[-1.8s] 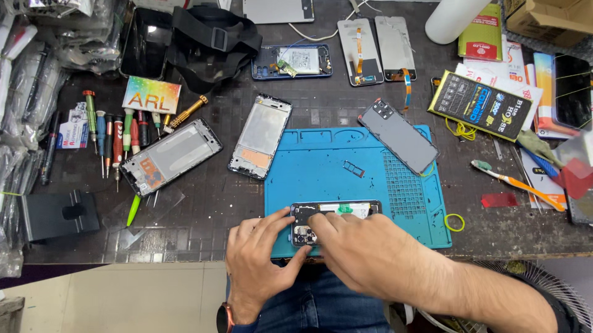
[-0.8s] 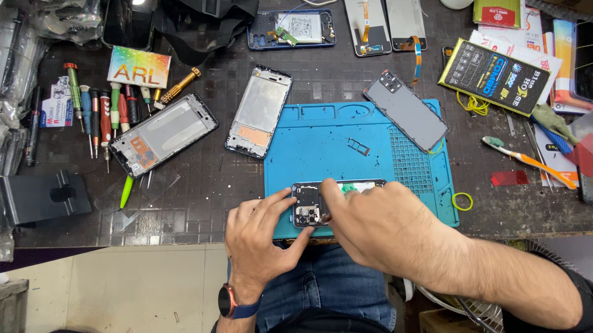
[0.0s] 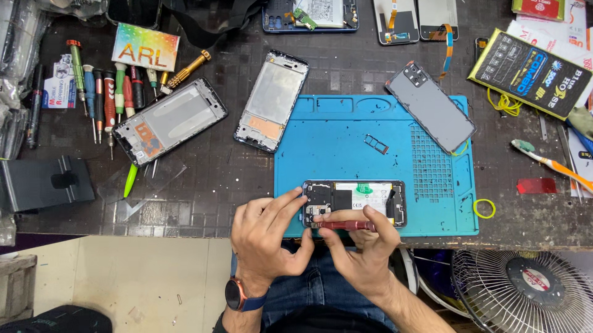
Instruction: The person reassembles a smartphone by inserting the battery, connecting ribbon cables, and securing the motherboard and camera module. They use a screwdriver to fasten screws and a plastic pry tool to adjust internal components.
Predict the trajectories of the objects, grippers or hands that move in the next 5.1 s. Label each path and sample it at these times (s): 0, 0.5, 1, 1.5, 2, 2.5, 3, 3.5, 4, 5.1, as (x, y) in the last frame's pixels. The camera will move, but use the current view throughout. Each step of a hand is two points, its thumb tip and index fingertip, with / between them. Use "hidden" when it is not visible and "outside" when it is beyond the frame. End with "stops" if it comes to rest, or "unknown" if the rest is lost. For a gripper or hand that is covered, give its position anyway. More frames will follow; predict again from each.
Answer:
red precision screwdriver: (345, 225) (325, 228) hidden hidden hidden hidden hidden hidden (465, 81) (388, 117)
right hand: (324, 230)/(363, 209) (314, 235)/(329, 215) (311, 238)/(318, 224) (323, 236)/(332, 209) (320, 231)/(322, 192) (311, 232)/(333, 215) (334, 246)/(334, 223) (315, 229)/(315, 205) (444, 78)/(497, 53) (383, 117)/(405, 105)

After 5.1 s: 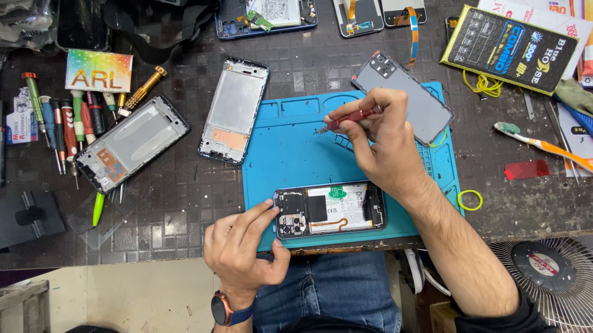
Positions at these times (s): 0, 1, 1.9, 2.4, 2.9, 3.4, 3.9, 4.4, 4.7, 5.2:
red precision screwdriver: (352, 117) (343, 117) (346, 198) (347, 199) hidden hidden hidden hidden hidden hidden
right hand: (348, 118)/(366, 104) (345, 114)/(360, 106) (338, 204)/(367, 188) (339, 204)/(366, 189) (314, 228)/(319, 213) (323, 246)/(310, 241) (299, 243)/(286, 233) (305, 220)/(338, 211) (302, 222)/(339, 210) (306, 210)/(311, 194)

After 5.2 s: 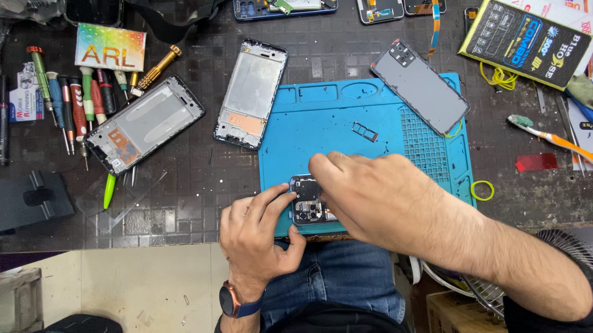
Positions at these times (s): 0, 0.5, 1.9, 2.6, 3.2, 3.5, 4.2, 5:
red precision screwdriver: hidden (406, 101) (481, 83) (574, 71) (563, 73) (529, 73) (395, 124) (437, 87)
silver phone frame with teal edge: (250, 93) (250, 93) (236, 78) (201, 63) (194, 69) (201, 71) (212, 76) (212, 74)
gray-blue phone back cover: (420, 88) (420, 88) (433, 49) (533, 38) (516, 47) (497, 46) (486, 60) (486, 60)
small SIM card tray: (364, 131) (364, 131) (364, 131) (364, 131) (364, 131) (364, 131) (366, 133) (403, 107)
left hand: (292, 226)/(291, 194) (292, 229)/(291, 197) (212, 112)/(209, 96) (187, 108)/(174, 92) (179, 127)/(185, 87) (192, 125)/(198, 89) (201, 131)/(213, 102) (198, 128)/(212, 106)
right hand: (328, 195)/(335, 180) (407, 84)/(413, 61) (462, 82)/(467, 74) (550, 72)/(546, 67) (542, 82)/(539, 89) (506, 77)/(513, 84) (374, 143)/(389, 125) (429, 89)/(425, 86)

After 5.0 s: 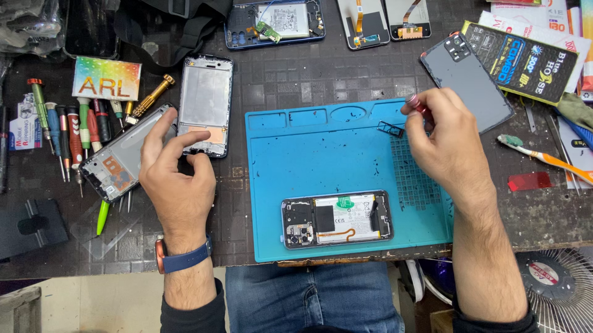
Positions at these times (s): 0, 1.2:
red precision screwdriver: (422, 109) (377, 119)
right hand: (414, 112)/(411, 108) (386, 114)/(383, 107)

